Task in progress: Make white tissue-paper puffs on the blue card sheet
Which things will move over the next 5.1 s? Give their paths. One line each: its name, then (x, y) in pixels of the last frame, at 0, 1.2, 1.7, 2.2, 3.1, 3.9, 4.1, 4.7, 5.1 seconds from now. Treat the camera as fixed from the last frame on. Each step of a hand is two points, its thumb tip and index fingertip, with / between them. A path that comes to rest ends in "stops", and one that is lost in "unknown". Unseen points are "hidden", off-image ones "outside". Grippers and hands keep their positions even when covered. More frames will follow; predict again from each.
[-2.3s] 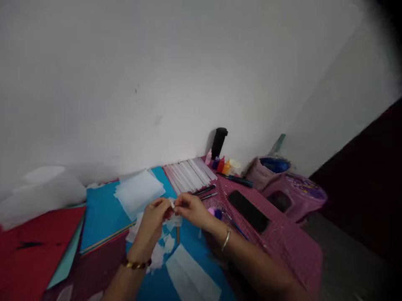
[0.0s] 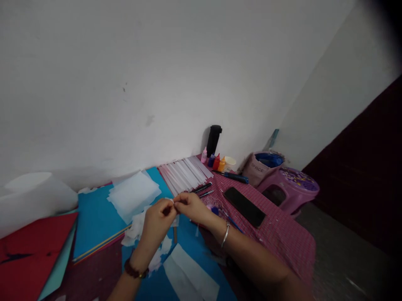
white tissue puff: hidden (166, 245) (164, 247) (170, 204) (173, 207) stops
left hand: (173, 208)/(175, 212) (163, 208)/(160, 213) (161, 209)/(162, 213) (167, 206)/(165, 211) (169, 207)/(175, 205) (173, 206)/(171, 200) (171, 208)/(169, 204) (173, 210)/(170, 201) (172, 206)/(168, 197)
right hand: (176, 207)/(171, 207) (179, 204)/(176, 201) (169, 243)/(167, 246) (173, 205)/(176, 207) (175, 207)/(175, 206) (171, 211)/(173, 210) (172, 212)/(174, 211) (173, 215)/(178, 212) (173, 210)/(174, 209)

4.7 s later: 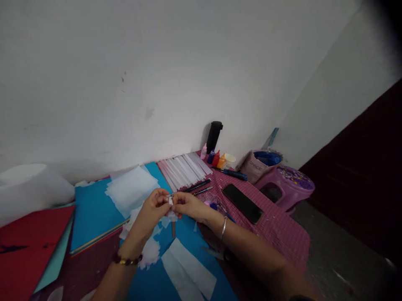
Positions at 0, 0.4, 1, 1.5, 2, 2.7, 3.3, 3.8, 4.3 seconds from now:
white tissue puff: (171, 201) (170, 202) (172, 200) (174, 200) (173, 200) (176, 199) (173, 198) (163, 212) (174, 211)
left hand: (172, 204)/(169, 196) (171, 201)/(167, 192) (171, 204)/(170, 196) (171, 200)/(172, 202) (170, 199)/(171, 207) (172, 200)/(177, 202) (168, 201)/(168, 198) (150, 198)/(152, 193) unknown
right hand: (172, 210)/(176, 207) (172, 205)/(173, 204) (174, 204)/(175, 206) (178, 199)/(178, 200) (175, 200)/(174, 203) (174, 199)/(178, 202) (180, 198)/(180, 200) (167, 224)/(167, 224) (185, 195)/(182, 188)

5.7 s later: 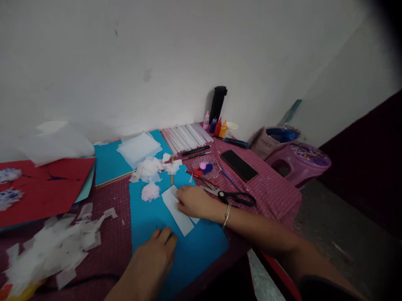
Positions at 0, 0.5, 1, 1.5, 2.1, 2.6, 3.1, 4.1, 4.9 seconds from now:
white tissue paper strip: (177, 212) (176, 207) (169, 203) (172, 199) (168, 197) (155, 196) (148, 194) (177, 193) (171, 195)
left hand: (168, 252)/(177, 247) (173, 232)/(185, 229) (166, 192)/(162, 197) (178, 205)/(177, 199) (173, 200)/(172, 203) (163, 195)/(160, 198) (160, 196)/(156, 194) (172, 205)/(172, 194) (163, 191)/(166, 196)
right hand: (179, 206)/(181, 201) (177, 189)/(179, 190) (185, 190)/(171, 189) (172, 195)/(177, 193) (171, 201)/(172, 199) (179, 202)/(176, 196) (173, 198)/(175, 198) (176, 192)/(180, 194) (178, 198)/(180, 197)

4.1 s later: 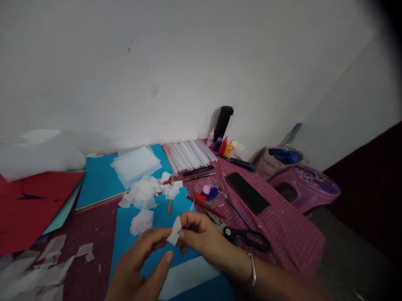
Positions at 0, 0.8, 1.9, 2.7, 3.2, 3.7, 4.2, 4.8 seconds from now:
white tissue paper strip: (175, 232) (167, 231) (152, 223) (154, 246) (145, 251) (172, 238) (172, 236) (173, 245)
left hand: (168, 253)/(169, 236) (158, 228)/(161, 234) unknown
right hand: (175, 235)/(180, 234) (176, 237)/(179, 236) (188, 225)/(189, 226) (177, 245)/(169, 231) (175, 236)/(176, 236) (178, 236)/(182, 240) (174, 245)/(174, 247) (177, 242)/(175, 241)

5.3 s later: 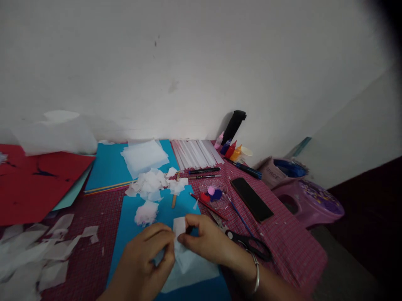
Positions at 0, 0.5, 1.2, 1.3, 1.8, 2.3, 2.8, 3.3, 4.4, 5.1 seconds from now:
white tissue paper strip: (181, 242) (177, 232) (171, 234) (172, 234) (173, 242) (180, 225) (195, 208) (180, 226) (204, 197) (202, 204)
white tissue paper piece: hidden hidden hidden hidden hidden (158, 226) (155, 224) (164, 234) (184, 170) (192, 218)
left hand: (168, 242)/(173, 252) (177, 241)/(180, 229) (164, 218)/(164, 229) (166, 220)/(166, 230) (170, 231)/(171, 218) (164, 226)/(165, 215) (165, 222)/(162, 222) (175, 230)/(173, 220) (188, 166)/(187, 160) (195, 216)/(190, 222)
right hand: (182, 238)/(180, 240) (182, 232)/(183, 241) (180, 226)/(183, 240) (181, 226)/(183, 240) (182, 232)/(184, 242) (191, 215)/(192, 226) (199, 202)/(198, 211) (184, 227)/(189, 237) (210, 194)/(213, 206) (205, 211)/(205, 215)

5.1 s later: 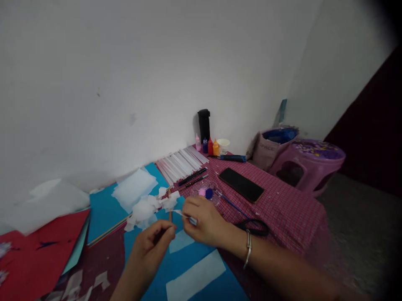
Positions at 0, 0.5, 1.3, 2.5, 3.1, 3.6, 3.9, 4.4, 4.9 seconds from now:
white tissue paper strip: (182, 215) (172, 227) (172, 230) (175, 233) stops
left hand: (175, 229)/(175, 236) (173, 227)/(170, 242) (174, 231)/(176, 242) (175, 241)/(173, 249) (175, 243)/(175, 248) (177, 239)/(177, 247) (176, 236)/(177, 245) stops
right hand: (187, 220)/(187, 223) (181, 229)/(180, 233) (181, 230)/(176, 234) (173, 242)/(179, 239) (177, 240)/(180, 239) (181, 236)/(180, 238) (180, 236)/(180, 236) (180, 236)/(179, 237) (181, 232)/(178, 237)

